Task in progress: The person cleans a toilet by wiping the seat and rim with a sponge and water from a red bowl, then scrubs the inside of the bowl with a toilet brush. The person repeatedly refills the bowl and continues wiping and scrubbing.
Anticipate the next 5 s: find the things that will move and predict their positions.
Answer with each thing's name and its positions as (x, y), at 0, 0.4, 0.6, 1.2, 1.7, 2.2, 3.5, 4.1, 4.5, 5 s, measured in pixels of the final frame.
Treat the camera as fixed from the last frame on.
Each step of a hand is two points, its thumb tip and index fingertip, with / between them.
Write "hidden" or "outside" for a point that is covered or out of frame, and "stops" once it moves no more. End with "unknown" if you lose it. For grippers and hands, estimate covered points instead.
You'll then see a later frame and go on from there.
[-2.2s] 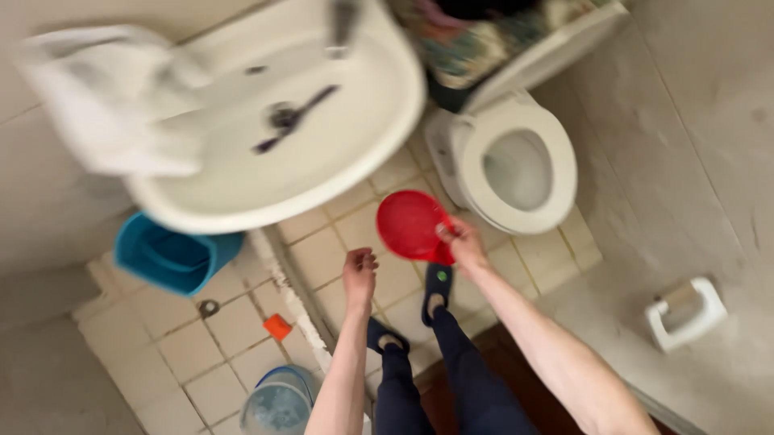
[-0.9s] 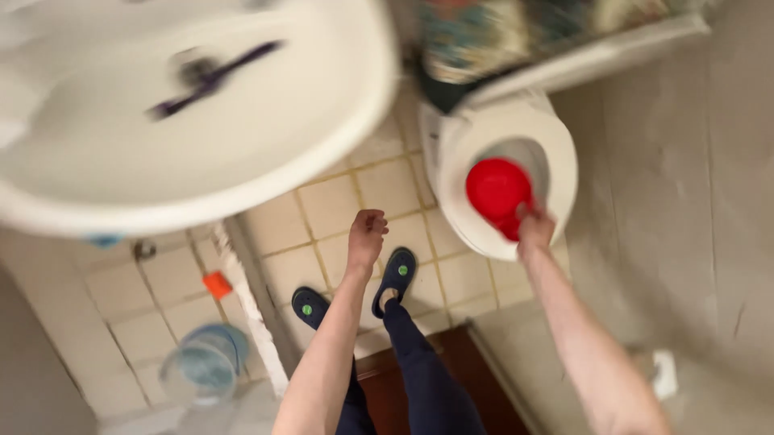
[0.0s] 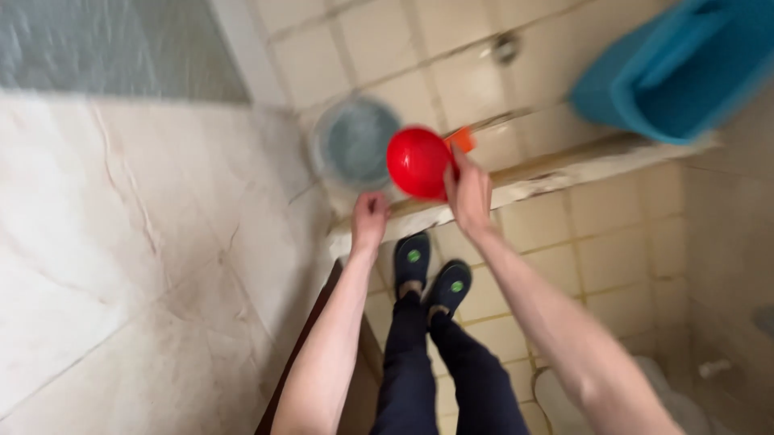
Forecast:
red plastic bowl with handle: (420, 162) (342, 154) (336, 179) (356, 203) (572, 299) outside outside (626, 332) (451, 136) (427, 101)
left hand: (382, 203)/(384, 201) (325, 215)/(327, 210) (324, 222)/(325, 217) (339, 243)/(338, 237) (501, 307)/(501, 301) outside outside (638, 385)/(630, 374) (462, 170)/(460, 172) (431, 131)/(432, 131)
right hand: (450, 170)/(455, 145) (354, 163)/(344, 147) (345, 175)/(336, 164) (367, 197)/(362, 189) (687, 352)/(681, 321) outside outside (718, 425)/(728, 398) (576, 197)/(581, 174) (531, 143)/(527, 131)

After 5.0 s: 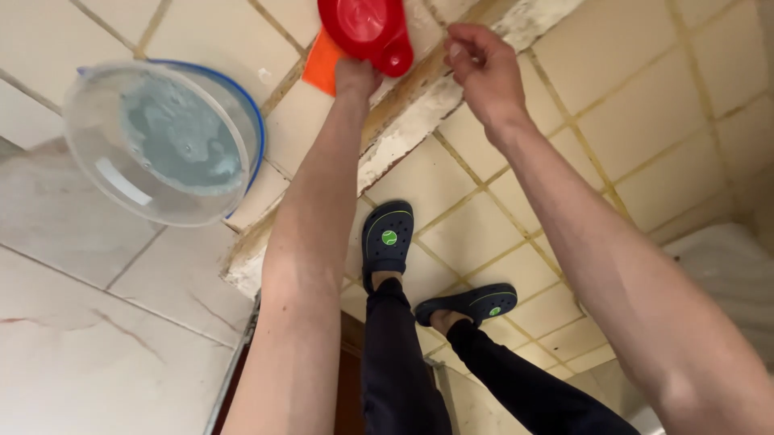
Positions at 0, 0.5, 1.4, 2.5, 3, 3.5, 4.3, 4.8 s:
red plastic bowl with handle: (363, 24) (538, 83) stops
white toilet brush holder with black base: hidden hidden outside outside outside (559, 422) (537, 359) (536, 354)
left hand: (369, 65)/(372, 64) (704, 323)/(693, 313) outside outside outside (537, 373)/(538, 371) (540, 374)/(543, 369) outside
right hand: (451, 52)/(447, 34) (751, 323)/(744, 301) outside outside outside outside outside outside

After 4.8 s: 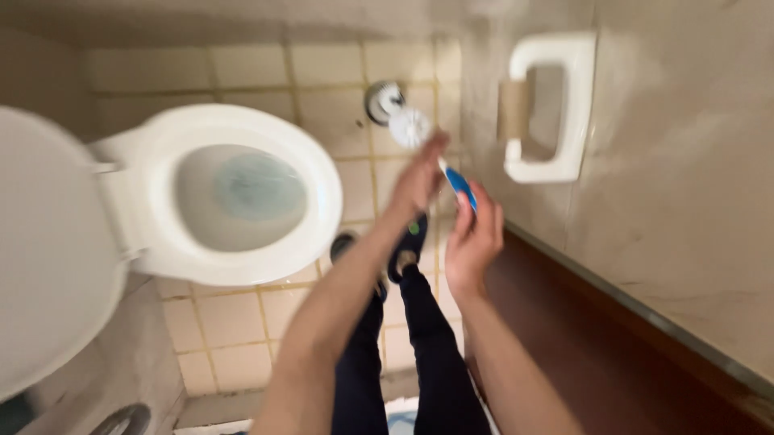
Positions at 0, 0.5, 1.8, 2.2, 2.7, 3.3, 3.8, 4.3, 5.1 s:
white toilet brush with blue grip: (438, 160) (99, 312) (235, 112) (197, 192) (220, 222) (242, 204) (114, 227) (121, 181) (90, 335)
white toilet seat: (233, 195) (233, 195) (233, 195) outside outside outside outside outside outside
left hand: (430, 170)/(436, 133) (239, 235)/(236, 214) (284, 193)/(267, 169) (27, 331)/outside outside outside outside outside outside
right hand: (467, 196)/(474, 181) (159, 290)/(188, 257) (301, 161)/(304, 136) (264, 215)/(268, 192) (241, 231)/(250, 225) (271, 213)/(272, 212) (112, 202)/(109, 208) (133, 196)/(127, 199) (141, 346)/(107, 313)

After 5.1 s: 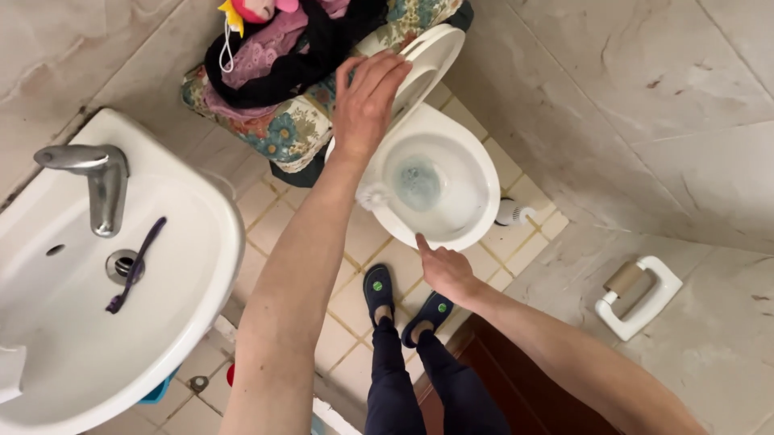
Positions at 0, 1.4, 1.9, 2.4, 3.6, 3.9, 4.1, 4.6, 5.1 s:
white toilet brush with blue grip: (403, 225) (379, 269) (397, 279) (442, 242) (497, 182) (502, 168) (499, 160) (492, 210) (496, 210)
white toilet seat: (411, 82) hidden hidden hidden (406, 92) (404, 96) (406, 106) (407, 107) (396, 119)
right hand: (430, 258)/(423, 226) (367, 307)/(381, 289) (382, 314)/(396, 297) (446, 271)/(451, 254) (536, 186)/(512, 170) (550, 184)/(522, 163) (551, 193)/(525, 171) (518, 241)/(507, 223) (516, 256)/(507, 234)

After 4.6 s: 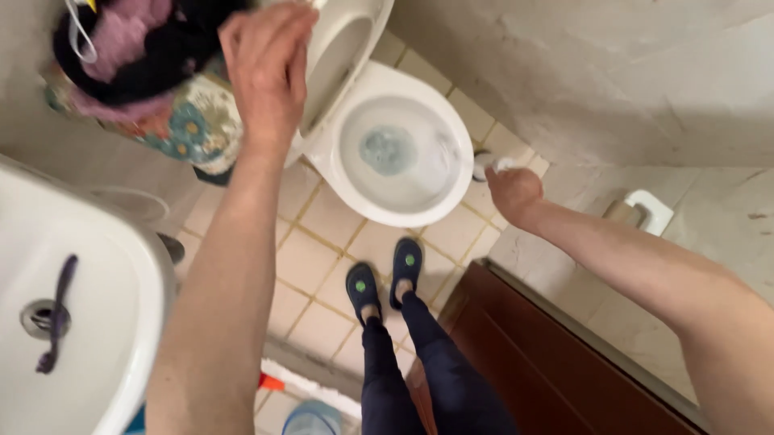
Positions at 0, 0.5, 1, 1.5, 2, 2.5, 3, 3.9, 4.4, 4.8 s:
white toilet brush with blue grip: (469, 163) (474, 161) (441, 150) (415, 135) (426, 104) (459, 156) (386, 156) (412, 152) (404, 140) (407, 162)
white toilet seat: (337, 63) (334, 82) (351, 64) (332, 37) (327, 19) (325, 41) (327, 40) (327, 41) (314, 25) (335, 35)
left hand: (301, 30)/(305, 14) (301, 39)/(306, 35) (312, 48)/(318, 26) (290, 36)/(298, 8) (295, 24)/outside (304, 34)/(308, 6) (300, 32)/(302, 7) (301, 34)/(302, 20) (301, 32)/(302, 5) (309, 42)/(312, 23)
right hand: (502, 193)/(488, 175) (503, 209)/(491, 187) (406, 157)/(412, 156) (435, 160)/(435, 157) (481, 137)/(461, 117) (491, 163)/(484, 155) (396, 151)/(400, 160) (428, 168)/(426, 167) (421, 189)/(419, 189) (416, 174)/(422, 182)

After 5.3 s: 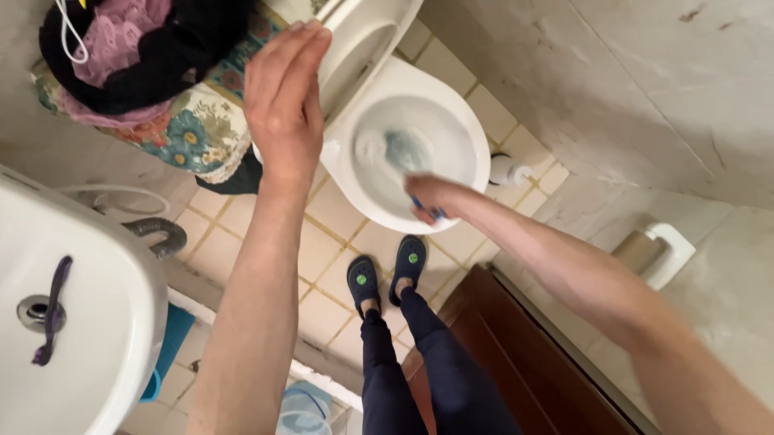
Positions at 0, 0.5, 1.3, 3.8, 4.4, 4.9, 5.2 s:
white toilet brush with blue grip: (397, 179) (401, 215) (413, 163) (398, 226) (423, 248) (456, 248) (505, 260)
white toilet seat: (354, 58) (359, 57) hidden (344, 112) (343, 109) (347, 116) (376, 108)
left hand: (314, 65)/(325, 39) (310, 63)/(320, 40) (330, 81)/(332, 72) (310, 77)/(310, 78) (307, 72)/(314, 57) (307, 78)/(320, 60) (342, 134)/(367, 118)
right hand: (414, 204)/(417, 212) (402, 216)/(401, 216) (433, 199)/(429, 188) (401, 231)/(400, 226) (442, 273)/(441, 244) (482, 275)/(478, 252) (510, 297)/(505, 276)

